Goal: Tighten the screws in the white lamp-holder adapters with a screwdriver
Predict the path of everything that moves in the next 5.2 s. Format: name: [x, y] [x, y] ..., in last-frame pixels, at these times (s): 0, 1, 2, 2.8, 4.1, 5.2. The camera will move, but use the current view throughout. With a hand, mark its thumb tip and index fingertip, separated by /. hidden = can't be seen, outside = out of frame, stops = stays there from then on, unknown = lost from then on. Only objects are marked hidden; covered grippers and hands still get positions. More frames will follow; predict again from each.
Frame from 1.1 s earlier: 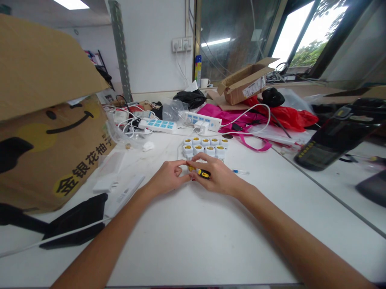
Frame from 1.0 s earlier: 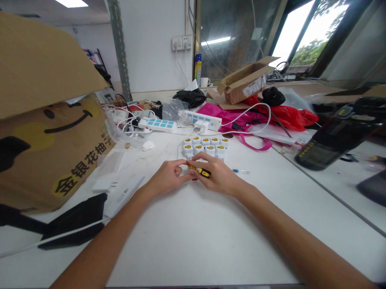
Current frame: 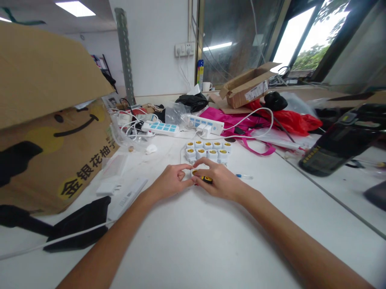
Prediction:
black and yellow screwdriver: [206, 179] [224, 159] [222, 164] [231, 179] [210, 196] [205, 198]
white lamp-holder adapter with gold socket: [194, 174] [193, 182] [203, 195] [201, 183] [197, 178] [196, 177]
left hand: [197, 180]/[194, 170] [200, 186]/[199, 183] [193, 170]/[194, 167] [205, 190]/[202, 182] [193, 179]/[197, 171] [193, 177]/[196, 170]
right hand: [196, 179]/[194, 182] [213, 153]/[214, 157] [227, 139]/[219, 151] [209, 180]/[213, 182] [207, 198]/[198, 193] [205, 197]/[196, 186]

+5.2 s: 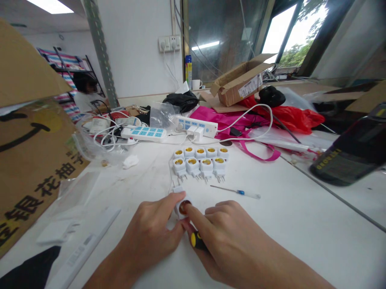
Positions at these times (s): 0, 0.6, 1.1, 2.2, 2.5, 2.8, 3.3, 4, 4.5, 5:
black and yellow screwdriver: [198, 240] [201, 236] [203, 233] [209, 227] [208, 236] [210, 244] [207, 241] [214, 233] [238, 186] [207, 183]
white lamp-holder adapter with gold socket: [183, 209] [184, 209] [184, 210] [181, 204] [185, 212] [187, 228] [185, 229] [184, 224] [193, 233] [192, 234]
left hand: [179, 209]/[183, 196] [184, 210]/[184, 198] [180, 210]/[184, 199] [182, 205]/[183, 192] [185, 219]/[190, 201] [195, 246]/[195, 227] [187, 246]/[195, 229] [188, 244]/[193, 222] [206, 267]/[193, 232] [203, 263]/[194, 229]
right hand: [198, 238]/[185, 220] [192, 241]/[184, 232] [187, 236]/[184, 240] [196, 228]/[183, 220] [200, 234]/[191, 226] [201, 247]/[194, 246] [189, 251]/[187, 246] [188, 242]/[185, 230] [230, 154]/[232, 167] [202, 166]/[203, 178]

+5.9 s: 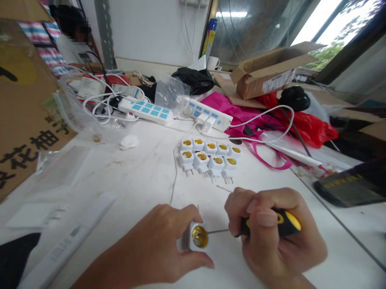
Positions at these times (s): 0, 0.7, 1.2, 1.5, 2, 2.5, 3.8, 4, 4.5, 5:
black and yellow screwdriver: [253, 226] [262, 236] [263, 229] [259, 203] [233, 180] [238, 183] [244, 190] [244, 191] [239, 185] [241, 183]
tiny metal screw: hidden hidden hidden [208, 235] [186, 186] [188, 190] [188, 195] [188, 196] [189, 192] [188, 190]
left hand: [207, 270]/[197, 230] [201, 251]/[194, 235] [209, 258]/[199, 226] [201, 214]/[196, 199] [179, 195]/[183, 181] [180, 189]/[184, 180] [193, 191]/[183, 188] [193, 191]/[183, 191] [192, 188]/[186, 185] [189, 189]/[184, 181]
right hand: [255, 206]/[250, 217] [227, 225]/[241, 229] [235, 208]/[246, 217] [278, 167]/[257, 183] [246, 161]/[236, 170] [240, 169]/[245, 170] [246, 181]/[250, 177] [244, 183]/[249, 178] [241, 177]/[246, 172] [244, 174]/[248, 171]

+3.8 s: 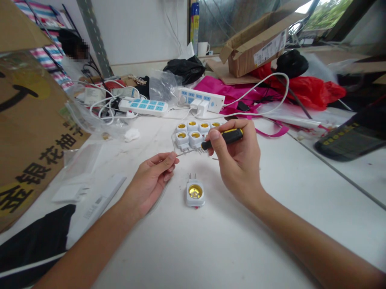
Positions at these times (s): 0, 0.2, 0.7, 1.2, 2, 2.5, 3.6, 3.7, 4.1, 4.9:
black and yellow screwdriver: [215, 141] [215, 142] [214, 140] [216, 139] [221, 133] [223, 131] [221, 134] [222, 133] [223, 133] [237, 133]
tiny metal screw: [176, 157] [175, 157] [177, 155] [177, 155] [181, 155] [184, 155] [190, 163] [190, 162] [186, 158] [193, 168]
left hand: [182, 156]/[176, 158] [181, 154]/[176, 160] [180, 152]/[179, 156] [180, 156]/[177, 154] [184, 155]/[181, 159] [189, 159]/[182, 158] [191, 167]/[190, 168] [191, 166]/[191, 169] [187, 161]/[187, 165] [188, 171]/[189, 165]
right hand: [211, 131]/[222, 132] [210, 132]/[221, 133] [211, 130]/[221, 131] [213, 128]/[223, 130] [220, 127]/[232, 115] [224, 126]/[235, 111] [218, 126]/[229, 108] [220, 125]/[230, 110] [219, 121]/[231, 121] [242, 115]/[245, 109]

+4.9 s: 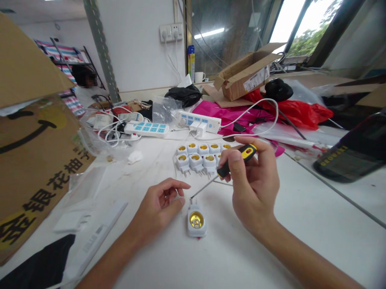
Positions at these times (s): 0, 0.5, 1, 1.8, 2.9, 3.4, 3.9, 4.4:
black and yellow screwdriver: [229, 165] [216, 183] [211, 186] [209, 187] [201, 190] [196, 188] [191, 178] [186, 168]
white lamp-holder adapter with gold socket: [196, 222] [196, 222] [196, 222] [196, 222] [196, 221] [197, 220] [187, 207] [184, 203]
tiny metal screw: [191, 198] [194, 219] [193, 220] hidden hidden hidden hidden hidden
left hand: [188, 197]/[189, 190] [188, 188]/[189, 190] [191, 190]/[192, 195] [204, 216]/[200, 218] [206, 234]/[196, 214] [204, 226]/[201, 216] [193, 215]/[193, 205] [187, 210]/[191, 196]
right hand: [232, 150]/[234, 143] [208, 181]/[212, 160] [203, 184]/[206, 164] [195, 192]/[201, 167] [201, 200]/[192, 171] [196, 199]/[189, 169] [194, 191]/[191, 162] [183, 177]/[183, 150]

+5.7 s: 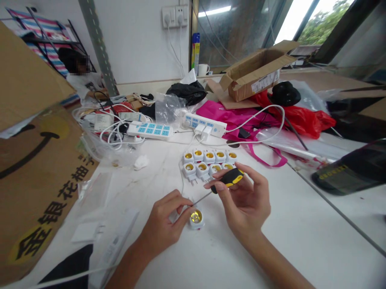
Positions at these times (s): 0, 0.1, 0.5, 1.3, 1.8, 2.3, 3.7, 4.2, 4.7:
black and yellow screwdriver: [223, 182] [223, 182] [215, 176] [207, 179] [205, 183] [210, 183] [203, 188] stops
tiny metal screw: hidden hidden [178, 185] [171, 180] [174, 183] [176, 187] hidden hidden hidden
left hand: [192, 208]/[193, 210] [190, 205]/[192, 208] [177, 187]/[178, 188] [170, 183]/[171, 183] [173, 186]/[173, 185] [176, 188]/[174, 188] [174, 181]/[171, 180] stops
right hand: [217, 184]/[238, 167] [219, 182]/[238, 166] [215, 172]/[230, 170] [208, 173]/[218, 176] [205, 176]/[216, 178] [214, 175]/[219, 178] [209, 183]/[206, 184] [209, 183]/[206, 185] [206, 186]/[207, 188]

